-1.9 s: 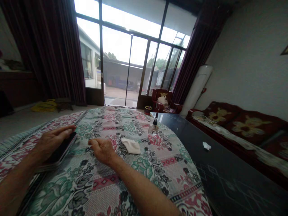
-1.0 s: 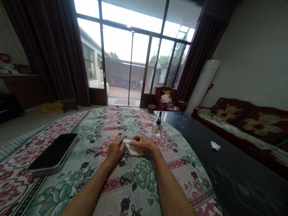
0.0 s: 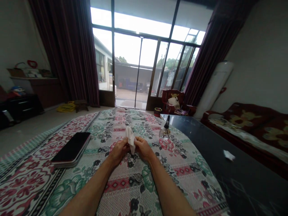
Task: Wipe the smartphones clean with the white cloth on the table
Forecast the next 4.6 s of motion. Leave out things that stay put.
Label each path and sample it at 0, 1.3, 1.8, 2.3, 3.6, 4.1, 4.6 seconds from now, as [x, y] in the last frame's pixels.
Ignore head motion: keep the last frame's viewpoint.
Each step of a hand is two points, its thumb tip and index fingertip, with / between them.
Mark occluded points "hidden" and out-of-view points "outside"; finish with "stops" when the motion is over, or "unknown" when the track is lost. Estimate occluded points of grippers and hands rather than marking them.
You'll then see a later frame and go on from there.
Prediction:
white cloth: [130, 139] [129, 146] [129, 145] [130, 145] [126, 142] stops
clear spray bottle with black nozzle: [165, 131] [165, 131] [165, 131] [165, 131] [151, 130] [143, 140] [143, 140]
left hand: [129, 137]/[133, 141] [125, 139]/[126, 139] [124, 137]/[126, 139] [124, 137]/[127, 136] [120, 138]/[122, 134] stops
right hand: [132, 139]/[131, 141] [130, 142]/[130, 144] [130, 142]/[130, 143] [131, 141]/[130, 142] [151, 126]/[150, 124] [141, 135]/[141, 132] [139, 134]/[145, 123]

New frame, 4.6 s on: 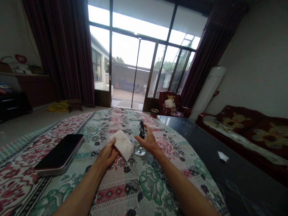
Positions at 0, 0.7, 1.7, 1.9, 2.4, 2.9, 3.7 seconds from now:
white cloth: [123, 145] [123, 144] [114, 139] [111, 139] [109, 137] [107, 137] [101, 133]
clear spray bottle with black nozzle: [141, 142] [140, 142] [140, 143] [135, 147] [124, 164] [128, 163] [134, 162]
left hand: [116, 139]/[118, 135] [116, 139]/[119, 135] [107, 136]/[109, 131] [103, 135]/[105, 130] [102, 133]/[106, 129] [97, 133]/[100, 128] [88, 132]/[92, 126]
right hand: [136, 136]/[143, 124] [135, 135]/[137, 128] [135, 137]/[136, 130] [131, 139]/[130, 133] [115, 155]/[114, 153] [117, 155]/[118, 154] [123, 156]/[126, 156]

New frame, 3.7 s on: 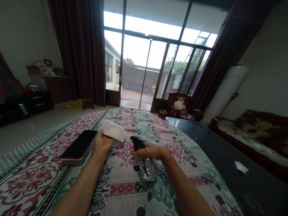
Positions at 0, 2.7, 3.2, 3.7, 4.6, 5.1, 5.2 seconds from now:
white cloth: [113, 131] hidden [126, 139] [127, 140] [130, 143] stops
clear spray bottle with black nozzle: [146, 162] [166, 132] stops
right hand: [135, 155]/[137, 155] [161, 137]/[167, 130] [161, 138]/[171, 132] [147, 145]/[146, 138] [139, 146]/[137, 150] [139, 147]/[140, 152] [139, 148]/[140, 149]

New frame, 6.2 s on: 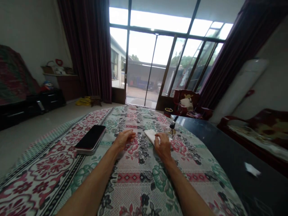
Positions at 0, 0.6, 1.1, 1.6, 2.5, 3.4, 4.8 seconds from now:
dark smartphone: [91, 137] [98, 129] [96, 131] [123, 133] [135, 141] [132, 148] [136, 146]
left hand: [133, 131]/[133, 131] [102, 131]/[97, 128] [103, 136]/[96, 131] [127, 136]/[121, 131] [138, 143]/[134, 136] [123, 146]/[129, 139] [128, 139]/[131, 137]
right hand: [157, 138]/[154, 137] [127, 143]/[122, 141] [102, 138]/[100, 136] [127, 135]/[121, 136] [136, 154]/[136, 142] [131, 161]/[138, 144] [146, 148]/[146, 139]

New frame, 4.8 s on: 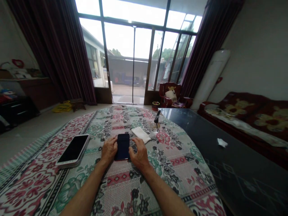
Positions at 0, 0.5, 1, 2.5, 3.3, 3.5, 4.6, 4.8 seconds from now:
white cloth: [141, 134] [139, 135] [141, 136] [121, 146] [120, 138] [123, 146] [120, 139] [121, 146]
right hand: [132, 147]/[132, 139] [143, 132]/[144, 132] [143, 134]/[141, 130] [125, 151]/[120, 147] [123, 140]/[118, 140] [128, 150]/[120, 148] [123, 141]/[118, 140] [126, 149]/[118, 148]

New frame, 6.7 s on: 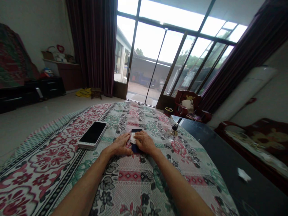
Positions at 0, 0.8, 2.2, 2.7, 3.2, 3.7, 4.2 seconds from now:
white cloth: [133, 138] [133, 136] [137, 145] [136, 147] [137, 135] [137, 134] [139, 146]
left hand: [130, 152]/[131, 136] [131, 151]/[133, 138] [133, 127]/[137, 125] [134, 128]/[137, 128] [133, 128]/[137, 129] [133, 130]/[137, 131] [131, 130]/[136, 130]
right hand: [137, 140]/[133, 139] [136, 137]/[132, 137] [141, 147]/[136, 145] [140, 149]/[135, 148] [140, 135]/[135, 135] [141, 136]/[136, 136] [142, 149]/[137, 150]

